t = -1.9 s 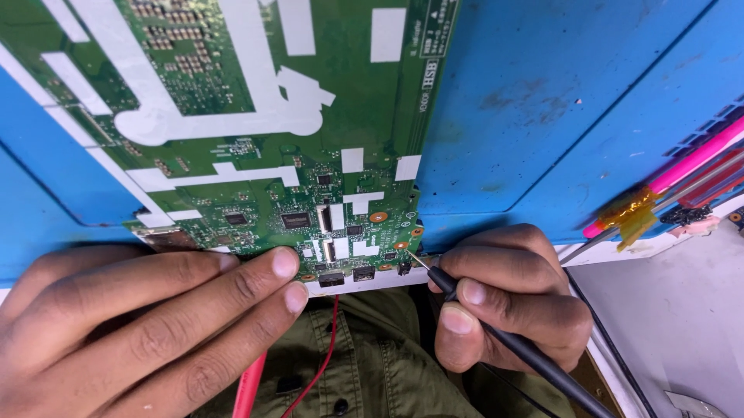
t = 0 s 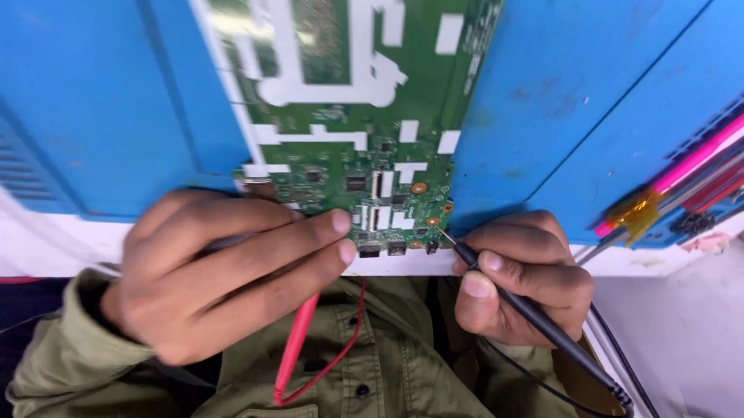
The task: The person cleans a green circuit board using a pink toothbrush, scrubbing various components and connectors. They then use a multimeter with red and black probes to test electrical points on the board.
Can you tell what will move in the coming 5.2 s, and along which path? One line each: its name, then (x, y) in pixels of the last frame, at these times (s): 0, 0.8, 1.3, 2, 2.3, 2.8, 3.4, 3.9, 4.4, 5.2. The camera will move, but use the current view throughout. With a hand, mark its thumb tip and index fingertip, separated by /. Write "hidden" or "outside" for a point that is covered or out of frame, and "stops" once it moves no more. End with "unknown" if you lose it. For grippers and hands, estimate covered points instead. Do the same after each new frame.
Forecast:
black multimeter probe: (532, 313) (534, 341) (535, 336) (532, 333) (532, 332) (530, 329) (529, 328) (530, 328) (533, 333) (525, 329)
red multimeter probe: (305, 316) (303, 328) (299, 331) (301, 327) (301, 320) stops
left hand: (317, 273)/(347, 247) (316, 271)/(342, 265) (315, 277)/(343, 258) (312, 275)/(342, 254) (308, 256)/(342, 252) (305, 250)/(342, 247) stops
right hand: (474, 279)/(502, 269) (474, 305)/(498, 288) (473, 299)/(495, 280) (471, 294)/(494, 277) (470, 293)/(493, 278) (468, 291)/(493, 274) (468, 289)/(493, 273) (469, 289)/(494, 273) (472, 294)/(499, 280) (464, 291)/(492, 273)

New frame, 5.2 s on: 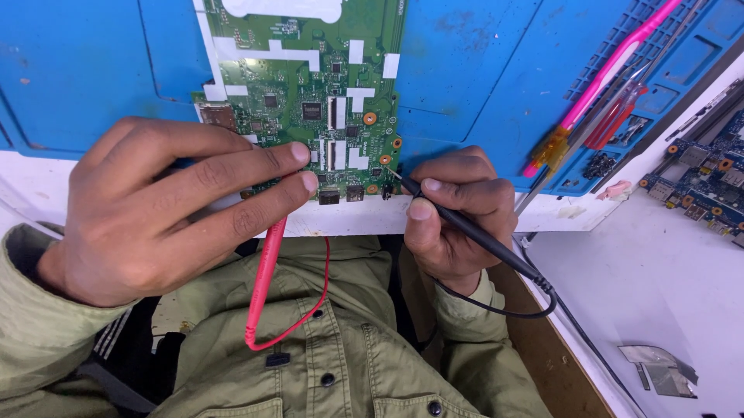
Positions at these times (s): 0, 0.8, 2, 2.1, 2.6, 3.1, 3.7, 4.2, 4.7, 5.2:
black multimeter probe: (472, 231) (468, 232) (477, 233) (477, 233) (480, 234) (480, 233) (489, 234) (488, 233) (488, 232) (555, 231)
left hand: (268, 194)/(308, 180) (267, 192)/(307, 180) (272, 193)/(313, 177) (271, 195)/(312, 178) (274, 195)/(312, 178) (269, 195)/(311, 181) (268, 192)/(312, 181) (271, 192)/(313, 180) (267, 199)/(312, 184) (279, 206)/(315, 181)
right hand: (419, 202)/(441, 193) (418, 204)/(441, 196) (422, 201)/(447, 196) (423, 201)/(447, 196) (426, 200)/(450, 195) (426, 200)/(450, 196) (440, 200)/(458, 198) (437, 199)/(458, 195) (435, 196)/(455, 195) (541, 223)/(560, 207)

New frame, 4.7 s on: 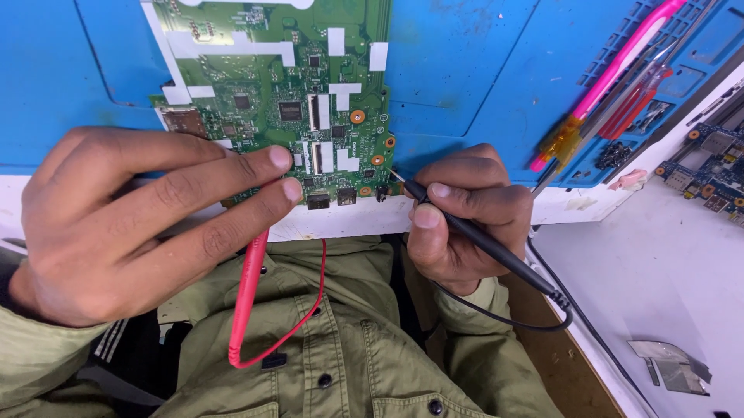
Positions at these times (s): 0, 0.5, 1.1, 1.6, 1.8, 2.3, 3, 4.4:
black multimeter probe: (485, 242) (560, 241) (582, 190) (574, 164) (571, 157) (562, 209) (460, 228) (456, 230)
left hand: (245, 208)/(292, 192) (255, 218)/(295, 187) (246, 209)/(278, 177) (242, 226)/(263, 212) (242, 224)/(263, 213) (240, 222)/(263, 213) (239, 226)/(261, 213) (234, 227)/(262, 212)
right hand: (426, 204)/(449, 200) (544, 232)/(565, 213) (589, 215)/(573, 175) (589, 217)/(558, 172) (567, 206)/(552, 166) (572, 247)/(564, 167) (427, 219)/(433, 190) (423, 220)/(429, 194)

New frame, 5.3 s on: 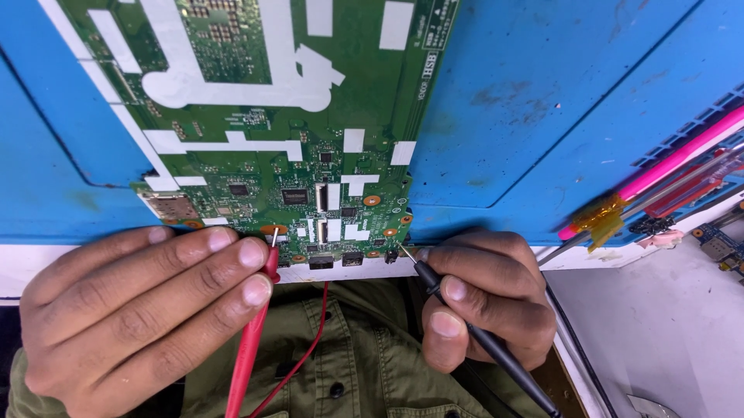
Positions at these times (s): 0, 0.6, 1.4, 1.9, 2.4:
black multimeter probe: (479, 331) (499, 330) (501, 326) (497, 332) outside
left hand: (227, 289)/(261, 280) (227, 287)/(258, 279) (240, 278)/(256, 275) (238, 287)/(183, 288) (244, 305)/(180, 256)
right hand: (446, 307)/(460, 289) (469, 304)/(481, 284) (470, 311)/(485, 282) (456, 316)/(464, 280) outside

